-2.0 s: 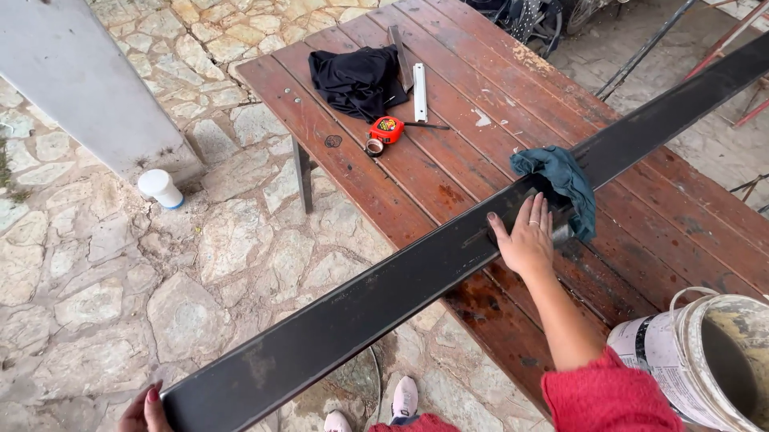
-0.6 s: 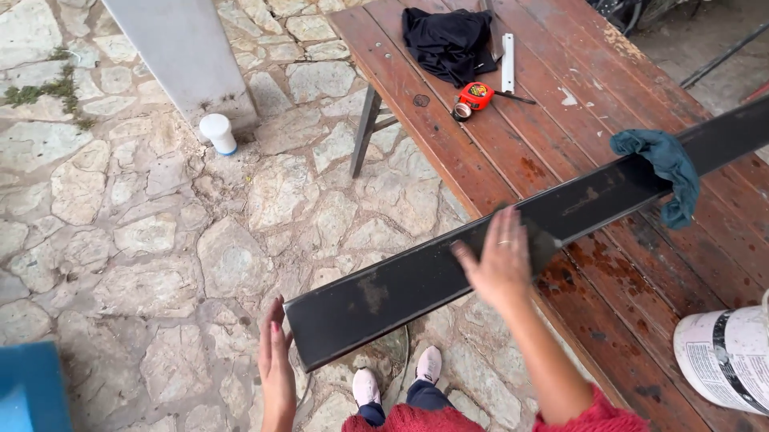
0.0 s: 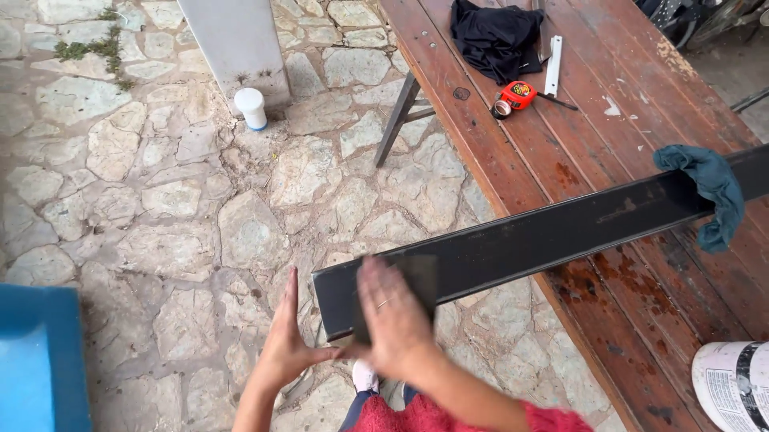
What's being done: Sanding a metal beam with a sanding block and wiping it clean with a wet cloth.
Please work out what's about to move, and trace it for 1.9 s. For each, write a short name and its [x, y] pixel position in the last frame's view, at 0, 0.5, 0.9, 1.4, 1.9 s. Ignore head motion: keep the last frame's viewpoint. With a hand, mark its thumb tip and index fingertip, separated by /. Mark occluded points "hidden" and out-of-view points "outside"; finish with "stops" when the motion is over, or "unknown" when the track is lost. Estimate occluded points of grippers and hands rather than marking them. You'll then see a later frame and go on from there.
black sanding pad: [406, 292] [401, 305] [400, 288] [352, 281] [427, 291]
left hand: [345, 354]/[290, 269] [351, 345]/[311, 264] [353, 342]/[306, 269] [338, 323]/[310, 268] [353, 342]/[306, 266]
right hand: [332, 347]/[359, 269] [338, 379]/[359, 288] [342, 347]/[364, 262] [293, 345]/[315, 256] [367, 341]/[389, 266]

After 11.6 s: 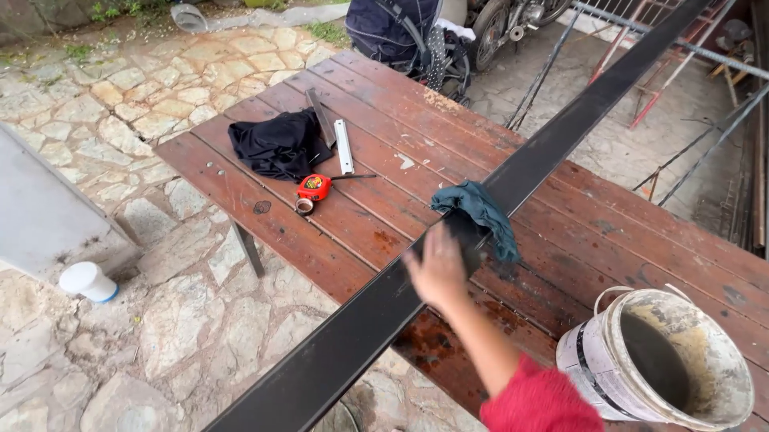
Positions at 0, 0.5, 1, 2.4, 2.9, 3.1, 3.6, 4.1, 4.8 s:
black sanding pad: [454, 254] [431, 275] [395, 293] hidden hidden hidden outside [510, 367] [516, 319]
teal cloth: [483, 214] [483, 214] [483, 214] outside outside outside outside outside [635, 338]
right hand: [393, 259]/[423, 230] [382, 275]/[408, 239] [455, 200]/[466, 167] outside outside outside outside outside [622, 384]/[625, 389]

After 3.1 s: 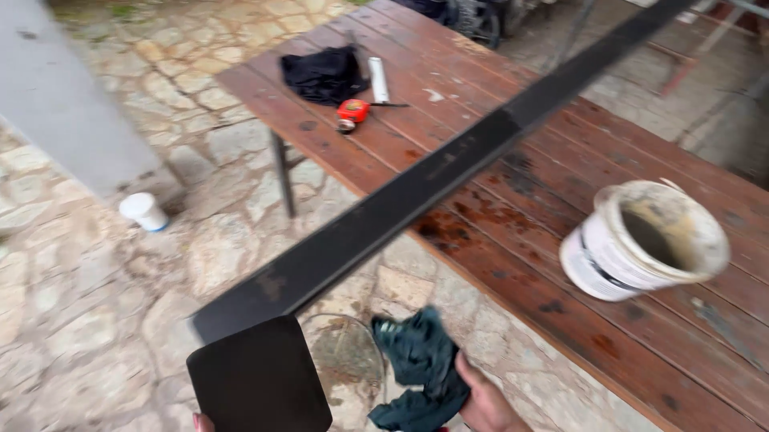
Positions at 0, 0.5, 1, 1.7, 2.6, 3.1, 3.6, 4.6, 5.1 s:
black sanding pad: hidden [545, 303] [533, 233] [539, 204] [545, 200] [535, 222] [676, 177] stops
teal cloth: [421, 366] [745, 323] outside [640, 233] [663, 209] outside outside [761, 164] outside
right hand: [459, 351]/[428, 347] [761, 348]/[712, 317] outside [626, 281]/[628, 285] [642, 250]/[662, 255] outside outside [719, 240]/[697, 223] [687, 210]/[714, 196]

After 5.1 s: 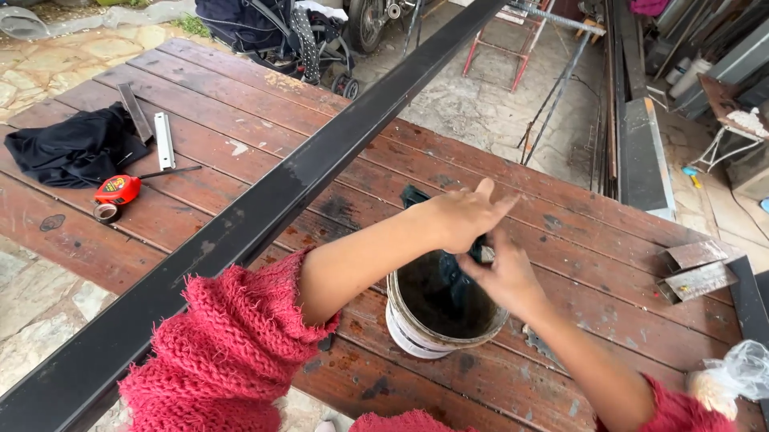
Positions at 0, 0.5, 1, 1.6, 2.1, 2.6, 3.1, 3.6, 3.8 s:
teal cloth: [457, 254] [454, 239] [475, 230] [478, 213] [457, 247] [458, 272] [467, 286] [474, 240] [475, 291]
left hand: [461, 238]/[510, 201] [444, 176]/[509, 154] [460, 270]/[479, 169] [455, 214]/[481, 256] [480, 264]/[483, 247] [481, 309]/[472, 279] [477, 264]/[482, 250] [485, 277]/[478, 270] [502, 327]/[490, 322]
right hand: [457, 255]/[482, 231] [482, 327]/[483, 326] [502, 247]/[486, 217] [503, 207]/[506, 186] [492, 287]/[481, 220] [481, 287]/[474, 255] [455, 307]/[466, 274] [501, 266]/[492, 250] [482, 289]/[465, 279]

